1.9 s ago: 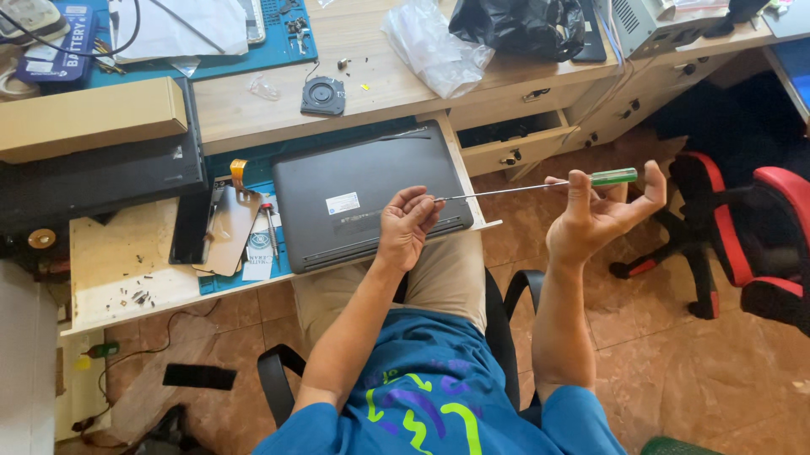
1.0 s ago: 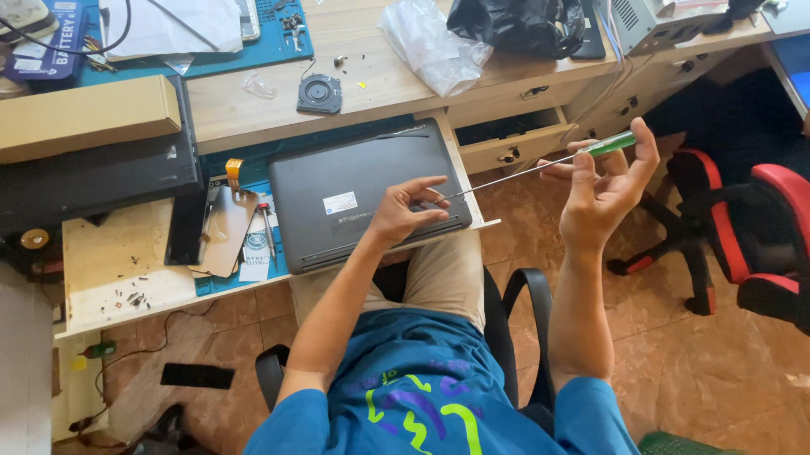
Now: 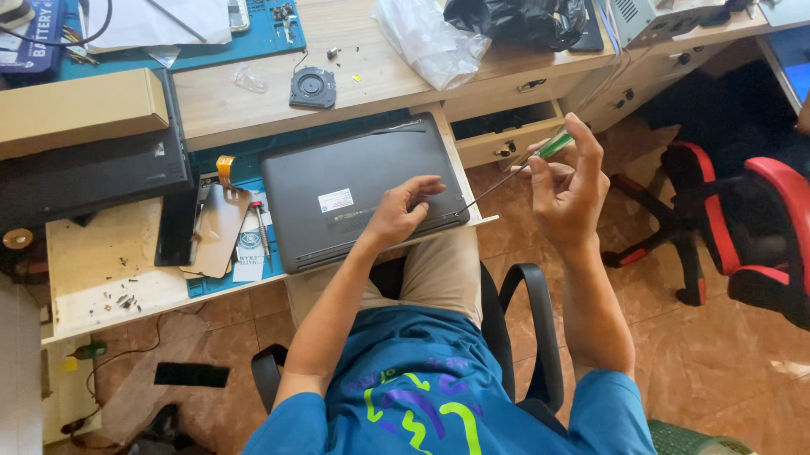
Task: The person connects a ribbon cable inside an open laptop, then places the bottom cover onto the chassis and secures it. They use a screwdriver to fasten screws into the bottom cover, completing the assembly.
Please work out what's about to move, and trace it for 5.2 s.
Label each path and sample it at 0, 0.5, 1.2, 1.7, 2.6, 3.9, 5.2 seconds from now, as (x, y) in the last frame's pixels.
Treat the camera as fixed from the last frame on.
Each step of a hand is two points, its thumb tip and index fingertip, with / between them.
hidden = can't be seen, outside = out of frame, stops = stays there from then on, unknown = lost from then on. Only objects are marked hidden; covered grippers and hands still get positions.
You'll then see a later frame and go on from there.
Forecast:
green-handled long screwdriver: (521, 166) (497, 176) (500, 170) (506, 161) (502, 160) (488, 165) (403, 181)
left hand: (426, 206)/(440, 178) (427, 205)/(441, 178) (335, 45)/(340, 45) (316, 48)/(328, 48) (318, 27)/(316, 32) (323, 209)/(327, 210) (309, 236)/(298, 221)
right hand: (536, 156)/(572, 117) (494, 169)/(516, 137) (523, 163)/(529, 136) (519, 162)/(535, 132) (520, 159)/(526, 134) (494, 157)/(513, 121) (433, 168)/(475, 136)

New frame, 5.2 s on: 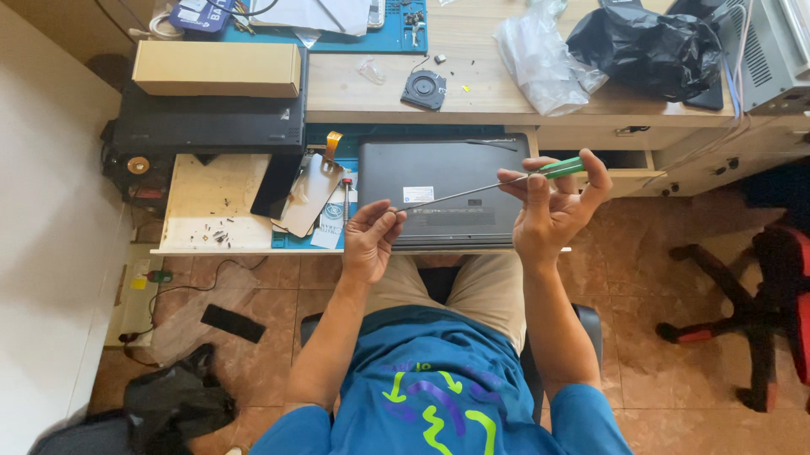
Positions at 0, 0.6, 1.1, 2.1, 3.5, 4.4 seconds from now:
green-handled long screwdriver: (506, 183) (490, 182) (446, 163) (437, 156) (410, 176) (361, 202)
left hand: (391, 218)/(386, 202) (395, 228)/(385, 202) (365, 236)/(372, 200) (351, 245)/(369, 225) (353, 247)/(369, 211) (354, 256)/(360, 212)
right hand: (540, 177)/(591, 156) (526, 171)/(576, 133) (467, 145)/(504, 100) (455, 123)/(487, 86) (418, 163)/(445, 117) (354, 204)/(350, 171)

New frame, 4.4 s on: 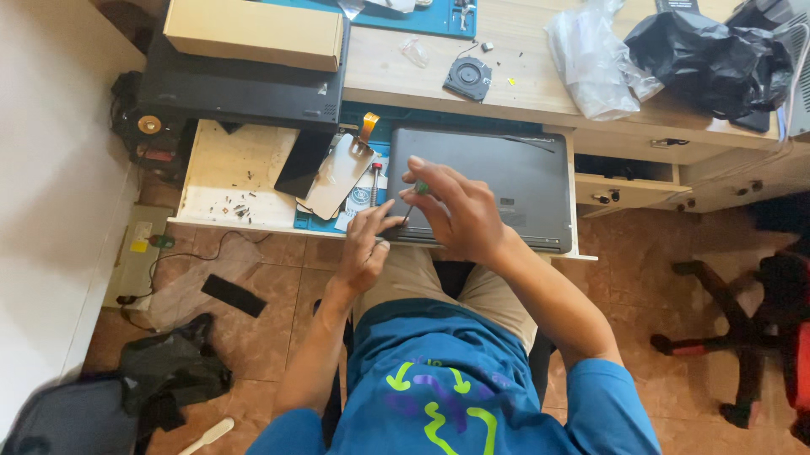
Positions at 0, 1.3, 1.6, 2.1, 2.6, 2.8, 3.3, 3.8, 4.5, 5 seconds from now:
green-handled long screwdriver: (416, 196) hidden (417, 197) (415, 186) (648, 137) (634, 108) (602, 79) (609, 85) (610, 85) (596, 85)
small black laptop cooling fan: (468, 78) (468, 78) (468, 78) (468, 78) (468, 78) (482, 73) (472, 66) (472, 47) stops
left hand: (384, 246)/(395, 201) (409, 225)/(410, 227) (409, 221)/(413, 216) (415, 243)/(408, 213) (488, 109)/(462, 65) (494, 96)/(467, 55) (464, 92)/(450, 49) (480, 54)/(478, 48) (479, 51)/(490, 44) (499, 64)/(504, 48)
right hand: (406, 197)/(411, 162) (407, 206)/(410, 186) (418, 200)/(414, 182) (413, 194)/(409, 164) (692, 144)/(727, 157) (666, 126)/(700, 134) (608, 95)/(624, 103) (618, 101)/(636, 108) (632, 105)/(659, 112) (622, 107)/(649, 111)

